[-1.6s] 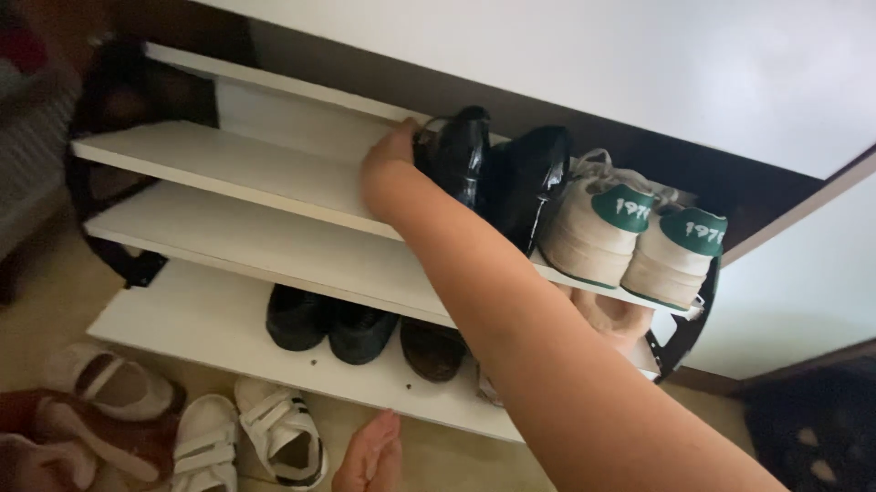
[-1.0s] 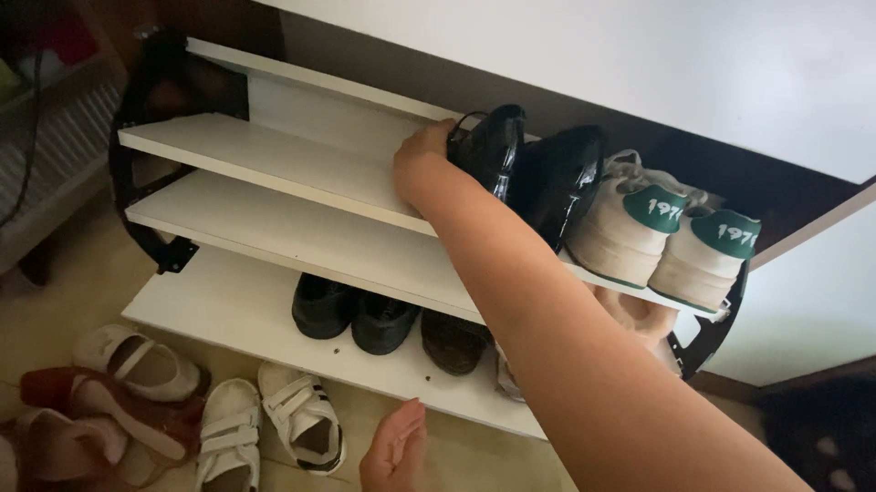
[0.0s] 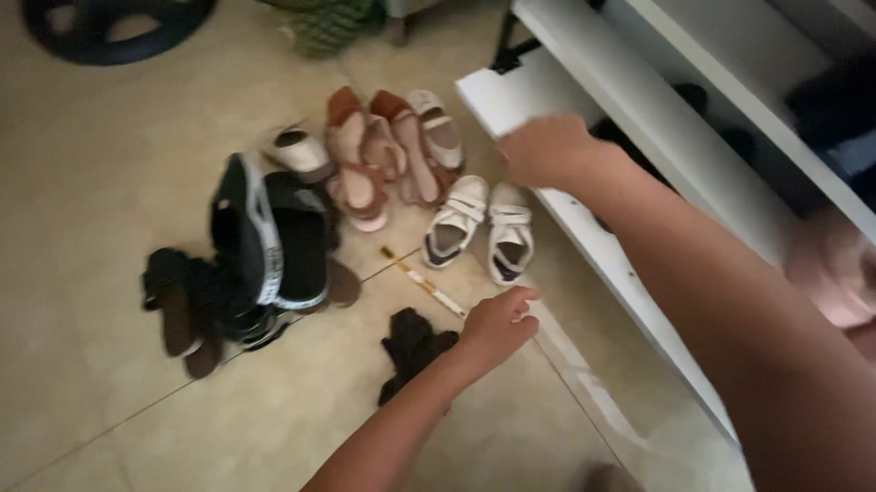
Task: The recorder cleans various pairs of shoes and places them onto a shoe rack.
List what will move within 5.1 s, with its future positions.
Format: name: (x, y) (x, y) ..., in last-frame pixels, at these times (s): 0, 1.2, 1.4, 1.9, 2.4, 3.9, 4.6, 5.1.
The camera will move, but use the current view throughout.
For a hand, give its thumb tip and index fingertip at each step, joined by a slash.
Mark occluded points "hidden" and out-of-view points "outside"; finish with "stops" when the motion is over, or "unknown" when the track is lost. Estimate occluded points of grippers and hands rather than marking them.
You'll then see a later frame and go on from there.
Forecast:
brown strappy heeled sandal: (352, 153) (352, 153) (362, 161) (361, 147) (345, 176) (406, 131) (513, 92) (520, 72)
brown strappy heeled sandal: (409, 148) (409, 148) (409, 148) (409, 148) (409, 148) (488, 133) (557, 123) (553, 102)
left hand: (533, 320)/(531, 296) (398, 297)/(401, 279) (383, 300)/(383, 282) (369, 278)/(356, 256) (354, 239)/(352, 226) (377, 181)/(378, 167) (480, 90)/(483, 97) (509, 66)/(512, 73)
right hand: (518, 172)/(516, 161) (380, 204)/(382, 206) (367, 199)/(374, 204) (378, 194)/(377, 195) (376, 235)/(372, 225) (477, 178)/(478, 180) (555, 126)/(552, 136) (551, 108)/(551, 120)

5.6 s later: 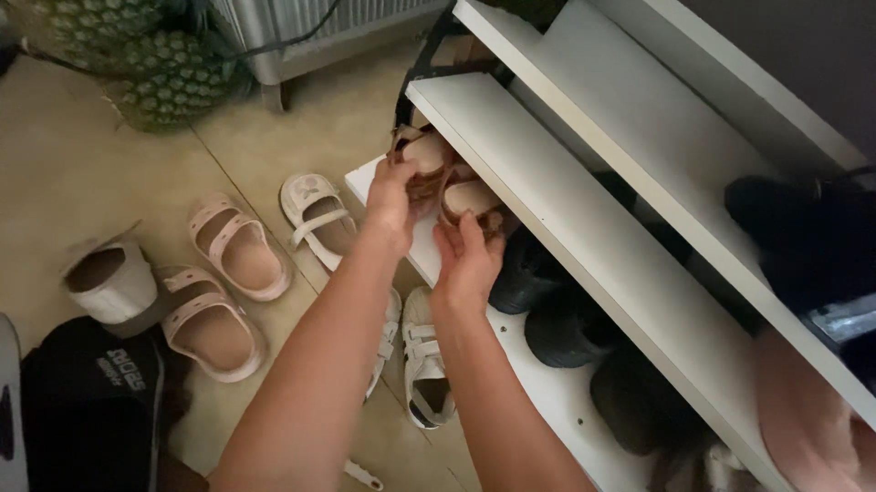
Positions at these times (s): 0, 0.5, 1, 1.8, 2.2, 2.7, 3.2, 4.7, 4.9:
brown strappy heeled sandal: (423, 154) (428, 152) (429, 154) (419, 177) (419, 177) (417, 169) (418, 165) (422, 155) (424, 155)
brown strappy heeled sandal: (471, 201) (480, 197) (475, 197) (468, 238) (468, 238) (468, 238) (468, 238) hidden hidden
left hand: (410, 161)/(411, 154) (428, 162)/(410, 163) (434, 174)/(412, 152) (311, 437)/(302, 403) outside/(301, 459) (324, 491)/(324, 456) outside/(349, 464) outside/(402, 477) outside/(401, 478)
right hand: (471, 218)/(482, 210) (469, 215)/(505, 199) (470, 214)/(483, 193) (325, 377)/(323, 351) (381, 234)/(371, 192) (400, 221)/(405, 195) (411, 203)/(407, 172) (423, 194)/(433, 167) (417, 194)/(429, 179)

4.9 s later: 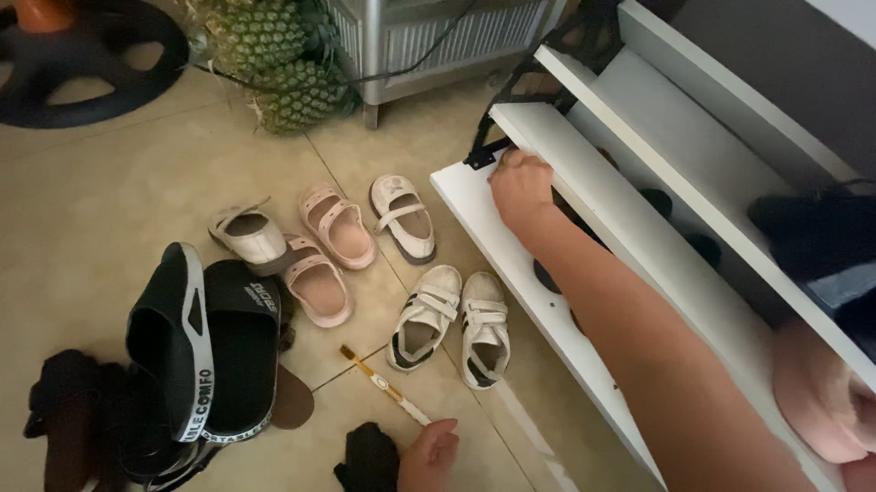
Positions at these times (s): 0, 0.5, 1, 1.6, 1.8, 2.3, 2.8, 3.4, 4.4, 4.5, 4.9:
brown strappy heeled sandal: hidden (545, 185) (540, 182) (543, 186) (547, 190) (546, 206) stops
left hand: (454, 445)/(453, 425) (453, 443)/(455, 425) (458, 446)/(459, 425) (464, 454)/(467, 430) (462, 446)/(461, 428) (459, 457)/(460, 434) (440, 441)/(439, 417) (393, 444)/(392, 419) (355, 441)/(356, 418) (362, 441)/(366, 421) (387, 421)/(374, 388)
right hand: (499, 182)/(509, 172) (516, 209)/(521, 182) (510, 209)/(517, 176) (510, 205)/(516, 178) (496, 225)/(501, 187) (439, 313)/(435, 284) (405, 356)/(400, 335) (371, 351)/(367, 333) (363, 363)/(360, 345) (371, 358)/(368, 341) (435, 329)/(437, 323)

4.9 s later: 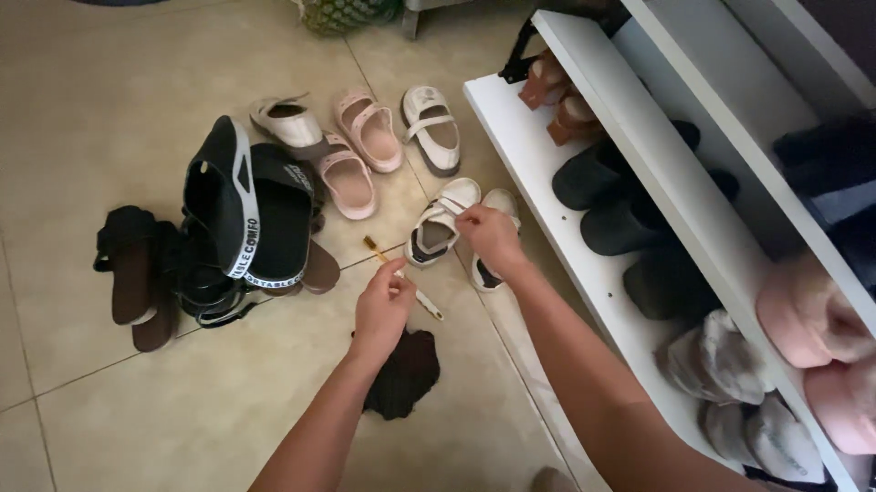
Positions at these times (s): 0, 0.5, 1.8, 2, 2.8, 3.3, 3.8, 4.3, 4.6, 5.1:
white velcro sneaker with black stripes: (442, 221) (443, 221) (429, 227) (429, 222) (384, 215) (381, 209) (391, 204) (421, 224) (420, 229) (375, 237)
white velcro sneaker with black stripes: (495, 239) (495, 239) (513, 242) (509, 240) (457, 222) (470, 223) (478, 245) (481, 276) stops
left hand: (412, 286)/(403, 260) (417, 298)/(410, 274) (411, 270)/(388, 250) (407, 279)/(386, 248) (383, 279)/(362, 255) (379, 277)/(351, 250) (382, 275)/(331, 238) (401, 291)/(350, 239) (396, 277)/(340, 233) (326, 275)/(359, 255)
right hand: (460, 222)/(461, 218) (426, 266)/(438, 247) (503, 298)/(504, 270) (497, 296)/(495, 262) (465, 287)/(466, 280) (454, 280)/(464, 267) (470, 291)/(474, 275) (457, 232)/(461, 195) (444, 224)/(446, 189) (395, 278)/(398, 257)

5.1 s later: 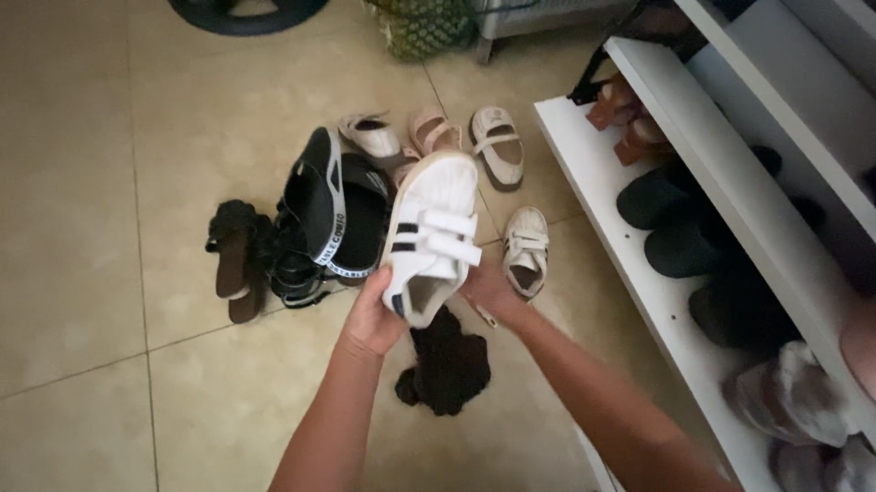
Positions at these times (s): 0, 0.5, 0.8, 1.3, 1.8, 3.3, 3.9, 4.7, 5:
white velcro sneaker with black stripes: (431, 238) (414, 242) (405, 243) (392, 234) (394, 231) (438, 265) (433, 267) (436, 268) (439, 271)
dark cleaning cloth: (446, 365) (446, 365) (446, 365) (435, 357) (445, 313) (509, 223) (499, 219) (516, 229) (516, 228)
left hand: (385, 268)/(415, 254) (361, 264)/(394, 250) (354, 258)/(409, 249) (349, 253)/(400, 242) (343, 258)/(381, 236) (390, 278)/(423, 264) stops
right hand: (445, 281)/(450, 262) (459, 308)/(457, 271) (460, 300)/(460, 273) (452, 385)/(435, 352) (463, 264)/(457, 272) (509, 181)/(523, 173) (488, 209)/(508, 194) (513, 203)/(533, 187) (524, 181)/(542, 175)

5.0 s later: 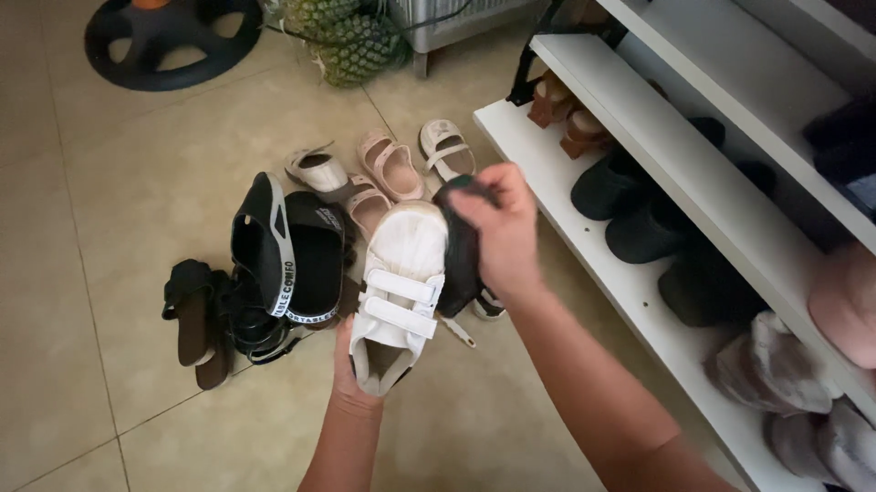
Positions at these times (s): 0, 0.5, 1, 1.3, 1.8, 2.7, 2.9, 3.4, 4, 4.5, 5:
white velcro sneaker with black stripes: (400, 295) (409, 296) (412, 295) (410, 286) (406, 286) (409, 244) (403, 243) (403, 252) (368, 268) (373, 286) (375, 293)
dark cleaning cloth: (460, 243) (462, 226) (470, 231) (449, 223) (463, 249) (465, 236) (463, 241) (476, 228) (467, 229) (431, 236) (430, 231)
left hand: (353, 315)/(383, 288) (362, 311)/(387, 290) (365, 311)/(387, 292) (361, 308)/(394, 280) (356, 300)/(386, 287) (374, 272)/(385, 270) (366, 276)/(370, 277) (389, 269)/(398, 239) (398, 279)/(388, 245) (424, 290)/(431, 286) (427, 296)/(432, 302)
right hand: (457, 197)/(475, 187) (440, 205)/(459, 195) (449, 196)/(471, 186) (436, 233)/(449, 213) (446, 234)/(457, 207) (451, 226)/(482, 212) (453, 229)/(483, 213) (463, 217)/(489, 200) (490, 203)/(489, 170) (426, 231)/(440, 215) (415, 235)/(433, 219)

